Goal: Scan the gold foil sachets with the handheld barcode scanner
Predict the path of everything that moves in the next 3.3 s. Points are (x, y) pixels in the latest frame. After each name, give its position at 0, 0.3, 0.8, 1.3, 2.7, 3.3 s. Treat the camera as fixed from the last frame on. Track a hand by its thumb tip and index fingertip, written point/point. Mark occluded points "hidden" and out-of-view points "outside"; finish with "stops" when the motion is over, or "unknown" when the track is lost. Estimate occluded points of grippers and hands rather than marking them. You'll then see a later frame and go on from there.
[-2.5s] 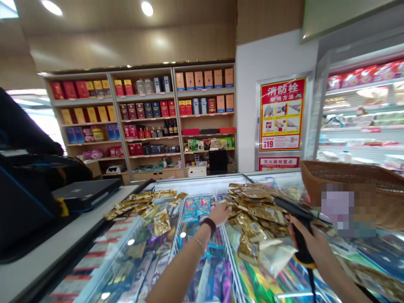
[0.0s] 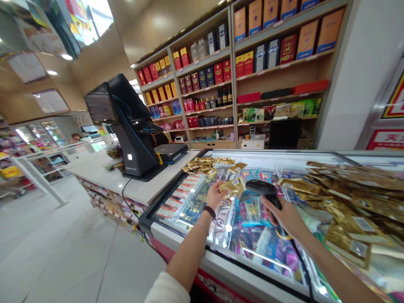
black handheld barcode scanner: (267, 194) (330, 199) outside outside (273, 189) (260, 198)
gold foil sachet: (230, 186) (230, 182) (302, 181) hidden hidden hidden
left hand: (231, 190)/(224, 185) (228, 185)/(221, 182) (289, 181)/(283, 177) (277, 176)/(275, 170) (232, 181)/(230, 182) (231, 180)/(230, 181)
right hand: (259, 197)/(267, 210) (314, 193)/(319, 209) outside outside (265, 195)/(270, 208) (256, 205)/(263, 212)

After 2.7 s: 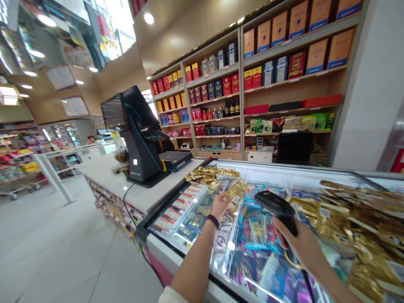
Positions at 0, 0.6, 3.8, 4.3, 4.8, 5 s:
black handheld barcode scanner: (281, 210) (266, 219) hidden (313, 216) (319, 221) (321, 223)
bunch of gold foil sachets: (203, 175) (203, 175) (207, 177) (211, 185) (216, 199) (221, 206)
left hand: (236, 195)/(234, 196) (235, 195)/(234, 195) (217, 178)/(211, 173) (218, 190)/(216, 187) (220, 203)/(216, 194) (223, 205)/(219, 205)
right hand: (272, 217)/(278, 233) (261, 227)/(269, 235) unknown

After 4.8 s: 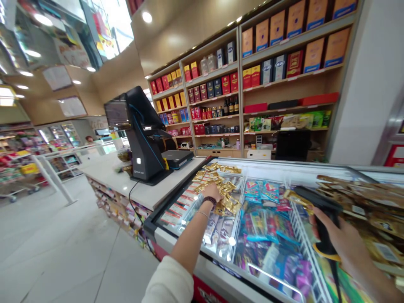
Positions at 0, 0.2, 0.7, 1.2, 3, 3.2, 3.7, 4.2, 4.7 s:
black handheld barcode scanner: (316, 210) (317, 212) (307, 209) (300, 209) outside outside outside (366, 207) (282, 206)
bunch of gold foil sachets: (220, 194) (225, 200) (216, 186) stops
gold foil sachet: hidden hidden hidden (242, 185) hidden (279, 190) (334, 194) hidden hidden
left hand: (223, 199)/(219, 190) (225, 200)/(222, 200) (222, 184)/(223, 185) (238, 187)/(232, 187) unknown

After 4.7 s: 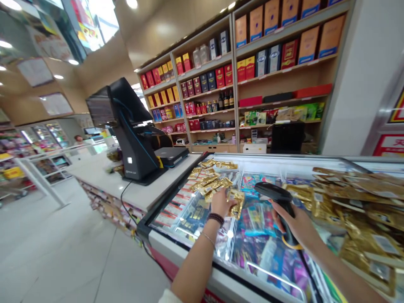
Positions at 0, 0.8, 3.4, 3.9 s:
black handheld barcode scanner: (280, 202) (280, 205) (376, 211) (287, 200)
left hand: (236, 202)/(229, 190) (234, 206)/(230, 197) (214, 178)/(210, 173) (223, 192)/(223, 190)
right hand: (270, 201)/(275, 214) (271, 206)/(277, 222) (355, 203)/(353, 216) (276, 201)/(279, 213)

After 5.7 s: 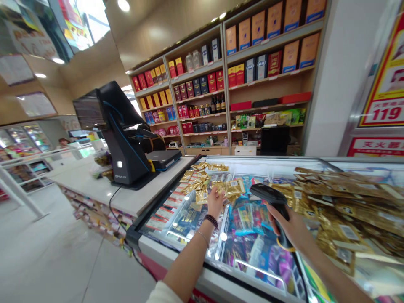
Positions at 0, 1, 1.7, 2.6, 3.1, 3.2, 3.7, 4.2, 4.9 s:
black handheld barcode scanner: (275, 203) outside (269, 192) (259, 202) (251, 205) (250, 205) (253, 204) (369, 217) outside
gold foil sachet: hidden (227, 195) (228, 195) (224, 190) (221, 187) (221, 188) (221, 188) (233, 188) (266, 192)
right hand: (266, 203)/(271, 219) outside (261, 191)/(264, 203) (252, 206)/(259, 221) (245, 213)/(254, 223) (244, 213)/(254, 224) (249, 210)/(256, 224) (351, 210)/(355, 227) outside

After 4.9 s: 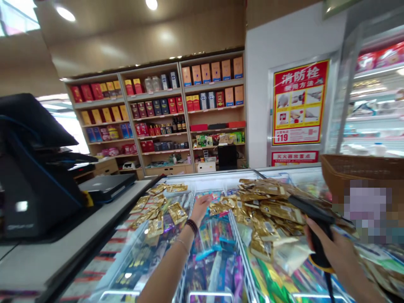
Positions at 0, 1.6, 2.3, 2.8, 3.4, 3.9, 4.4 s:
black handheld barcode scanner: (317, 223) (223, 217) (218, 220) (223, 218) (294, 223) (261, 215) (211, 213)
gold foil sachet: (177, 213) (186, 213) (186, 212) (184, 210) (246, 197) hidden hidden
left hand: (213, 199)/(213, 197) (181, 211)/(179, 212) (184, 212)/(180, 211) (180, 211)/(178, 209) (239, 190)/(236, 191) (183, 206)/(184, 202) (167, 229)/(161, 213)
right hand: (303, 218)/(307, 234) (216, 217)/(221, 229) (211, 222)/(218, 237) (216, 220)/(223, 233) (283, 219)/(287, 231) (252, 213)/(254, 220) (203, 214)/(206, 218)

